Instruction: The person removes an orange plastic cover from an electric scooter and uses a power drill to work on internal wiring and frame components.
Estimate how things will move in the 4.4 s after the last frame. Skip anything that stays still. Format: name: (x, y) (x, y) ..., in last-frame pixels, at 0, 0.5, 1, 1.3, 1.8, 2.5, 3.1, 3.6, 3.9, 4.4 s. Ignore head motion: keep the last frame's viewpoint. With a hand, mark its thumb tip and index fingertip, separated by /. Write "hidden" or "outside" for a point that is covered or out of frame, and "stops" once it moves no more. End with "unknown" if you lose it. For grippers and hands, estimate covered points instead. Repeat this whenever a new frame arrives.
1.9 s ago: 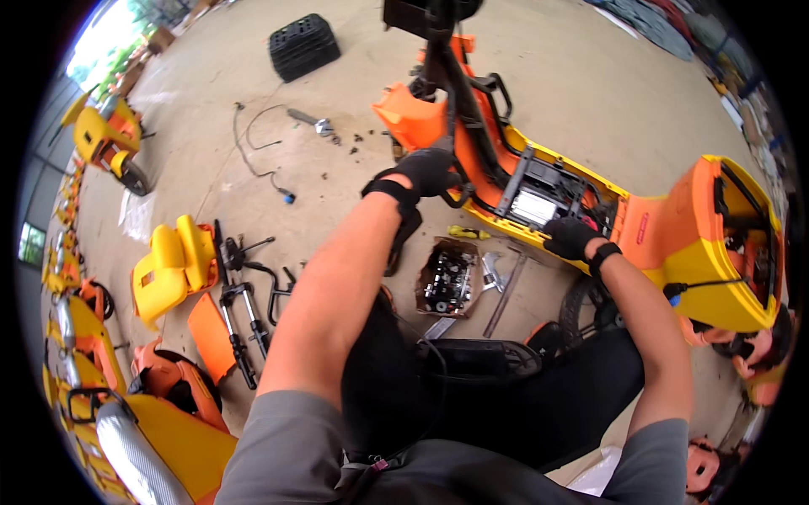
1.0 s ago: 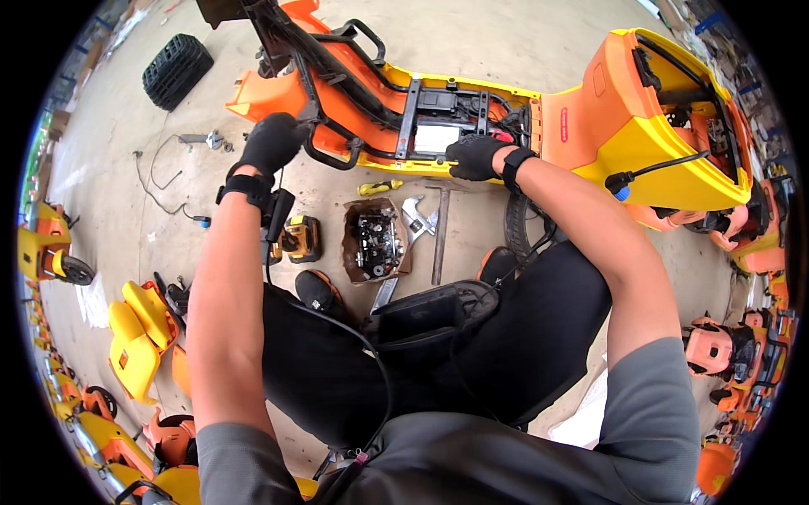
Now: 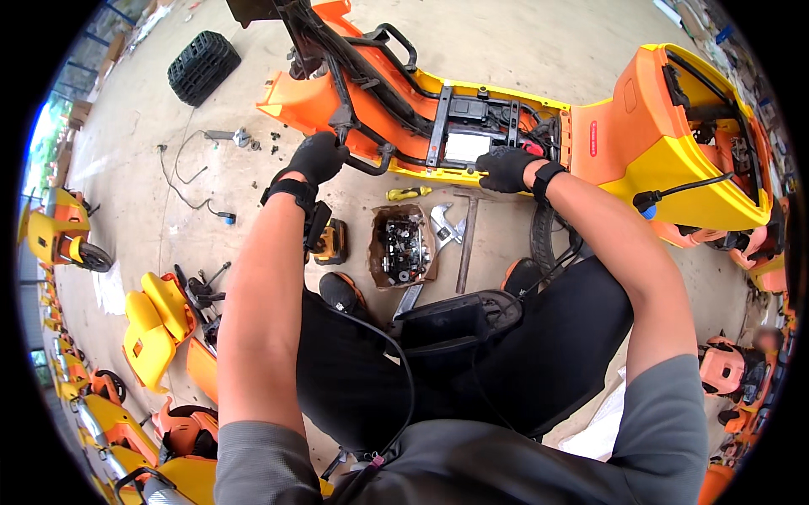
yellow DeWalt cordless impact driver: (329, 241) (329, 241) (329, 241) (329, 241) (329, 241) (306, 238) (300, 247) (259, 266) (271, 265) (284, 250)
cardboard box of bolts and nuts: (403, 246) (403, 246) (403, 246) (403, 246) (404, 246) (378, 240) (381, 241) (317, 219) (320, 205) (320, 205)
left hand: (344, 149)/(334, 151) (345, 151)/(337, 152) (346, 145)/(339, 146) (349, 151)/(340, 149) (289, 160)/(287, 169) (312, 228)/(290, 217) (303, 245)/(283, 227) (270, 271)/(255, 243) (285, 268)/(265, 246) (300, 240)/(276, 225)
right hand: (485, 183)/(484, 169) (480, 184)/(481, 171) (488, 190)/(485, 175) (466, 200)/(472, 189) (431, 248)/(443, 247) (404, 241)/(415, 238) (413, 265)/(414, 267) (343, 248)/(345, 242) (350, 260)/(341, 254) (313, 285)/(298, 243)

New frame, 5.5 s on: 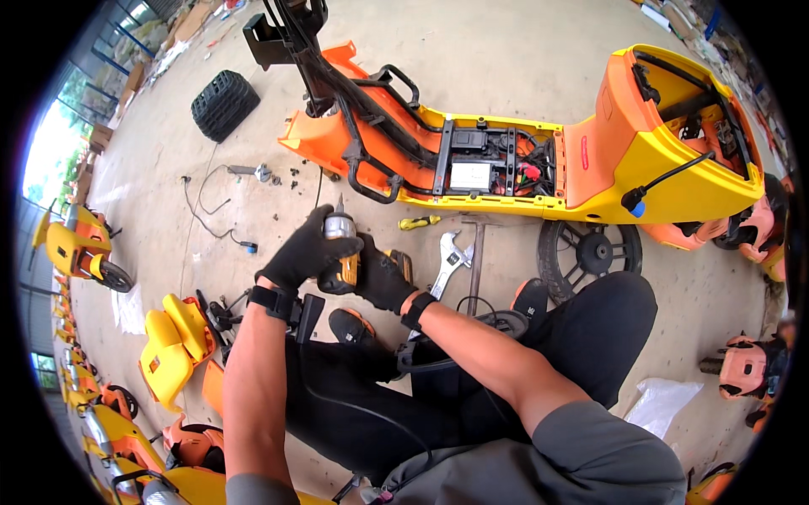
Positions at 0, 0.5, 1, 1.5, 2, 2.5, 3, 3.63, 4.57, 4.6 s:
yellow DeWalt cordless impact driver: (349, 256) (346, 259) (353, 243) (392, 231) (433, 230) (432, 228) (430, 226) (427, 225) (440, 224) (439, 224)
left hand: (357, 244)/(339, 211) (352, 242)/(335, 216) (367, 219)/(349, 213) (356, 205)/(358, 204) (397, 271)/(382, 250) (410, 277)/(390, 252) (409, 267)/(392, 253) (378, 260)/(403, 231) (415, 246)/(412, 249) (414, 246)/(411, 249)
right hand: (341, 273)/(348, 240) (338, 273)/(343, 239) (344, 260)/(348, 234) (377, 231)/(376, 217) (432, 206)/(417, 209) (431, 201)/(416, 207) (430, 197)/(415, 205) (433, 185)/(416, 195) (445, 194)/(426, 196) (443, 195)/(424, 196)

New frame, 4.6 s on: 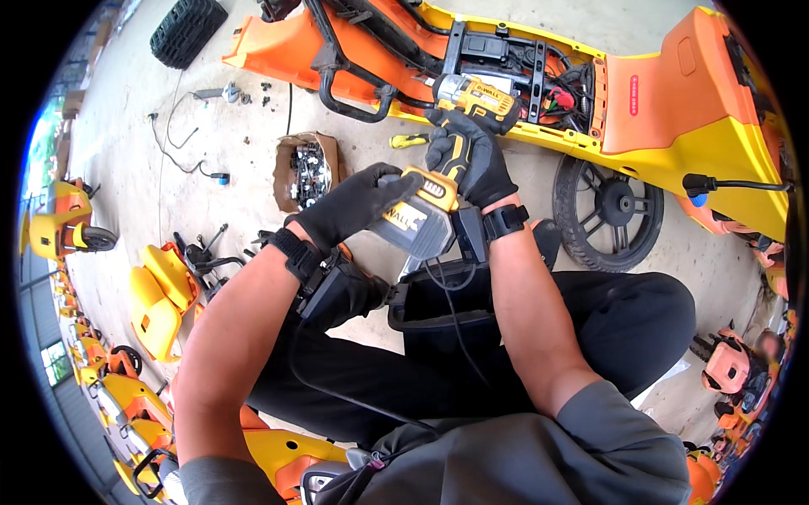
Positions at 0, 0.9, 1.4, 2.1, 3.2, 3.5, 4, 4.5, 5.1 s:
yellow DeWalt cordless impact driver: (450, 158) (452, 149) (451, 155) (438, 163) (435, 157) (456, 152) (465, 144) (465, 144) (449, 162)
left hand: (415, 186)/(410, 183) (417, 194)/(409, 172) (410, 191)/(409, 178) (409, 188)/(408, 191) (380, 200)/(400, 173) (424, 177)/(433, 178) (452, 178)/(442, 175) (454, 178)/(442, 175) (417, 178)/(430, 187)
right hand: (458, 116)/(431, 114) (470, 99)/(442, 105) (461, 108)/(433, 109) (437, 127)/(419, 126) (435, 115)/(424, 117) (441, 129)/(427, 128) (447, 130)/(437, 127) (448, 129)/(437, 127) (443, 127)/(426, 129)

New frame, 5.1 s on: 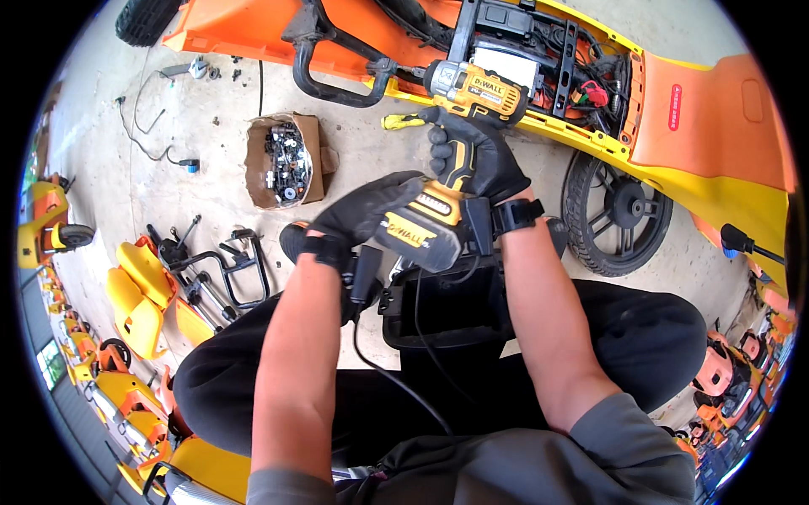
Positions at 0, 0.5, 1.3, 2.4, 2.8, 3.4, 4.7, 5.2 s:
yellow DeWalt cordless impact driver: (455, 158) (422, 155) (419, 148) (451, 135) (333, 183) (333, 144) (316, 129) (316, 127)
left hand: (416, 177)/(429, 183) (320, 208)/(344, 155) (304, 209)/(331, 150) (351, 130)/(367, 92) (288, 133)/(302, 83) (342, 121)/(325, 99) (331, 127)/(302, 99) (337, 126)/(301, 96)
right hand: (451, 115)/(429, 116) (456, 82)/(431, 89) (451, 85)/(431, 88) (419, 138)/(415, 111) (332, 208)/(340, 148) (329, 158)/(337, 109) (314, 138)/(319, 119) (341, 120)/(319, 118)

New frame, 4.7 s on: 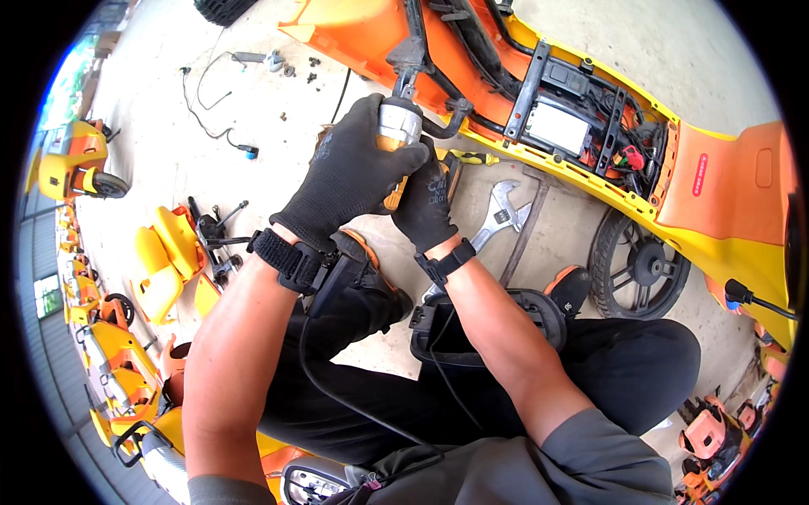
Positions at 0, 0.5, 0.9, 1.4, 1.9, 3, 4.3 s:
yellow DeWalt cordless impact driver: (399, 149) (400, 147) (397, 150) (397, 152) (398, 155) (380, 219) (345, 185)
left hand: (423, 152)/(397, 120) (427, 152)/(396, 117) (422, 155)/(392, 121) (421, 159)/(392, 118) (424, 165)/(394, 123) (390, 210)/(383, 197) (339, 196)/(321, 177)
right hand: (393, 156)/(397, 140) (419, 146)/(399, 139) (393, 156)/(396, 137) (392, 159)/(397, 144) (407, 157)/(392, 143) (367, 230)/(377, 195) (342, 202)/(332, 192)

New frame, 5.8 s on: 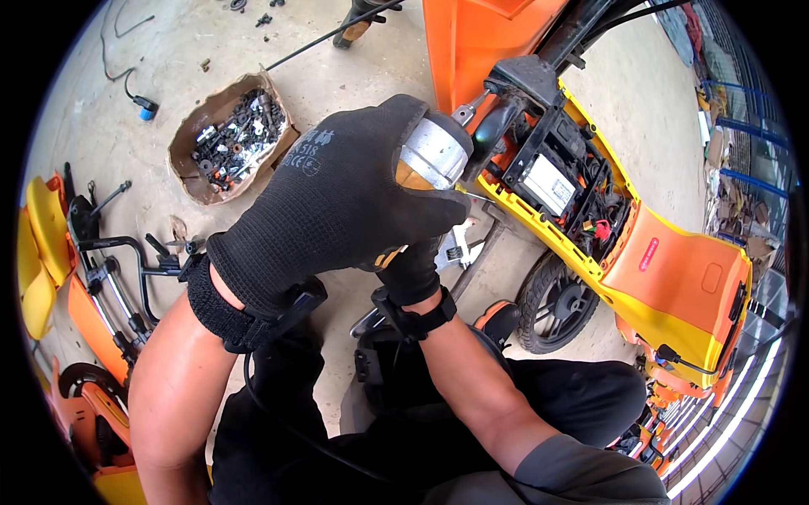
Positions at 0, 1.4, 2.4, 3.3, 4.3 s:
yellow DeWalt cordless impact driver: (423, 170) (426, 170) (403, 201) (402, 209) (453, 155)
left hand: (437, 210)/(428, 132) (428, 202)/(420, 119) (407, 172)/(439, 155) (422, 175)/(448, 157) (448, 201)/(436, 130)
right hand: (427, 191)/(379, 164) (386, 182)/(351, 161) (401, 239)/(445, 171) (384, 237)/(430, 183) unknown

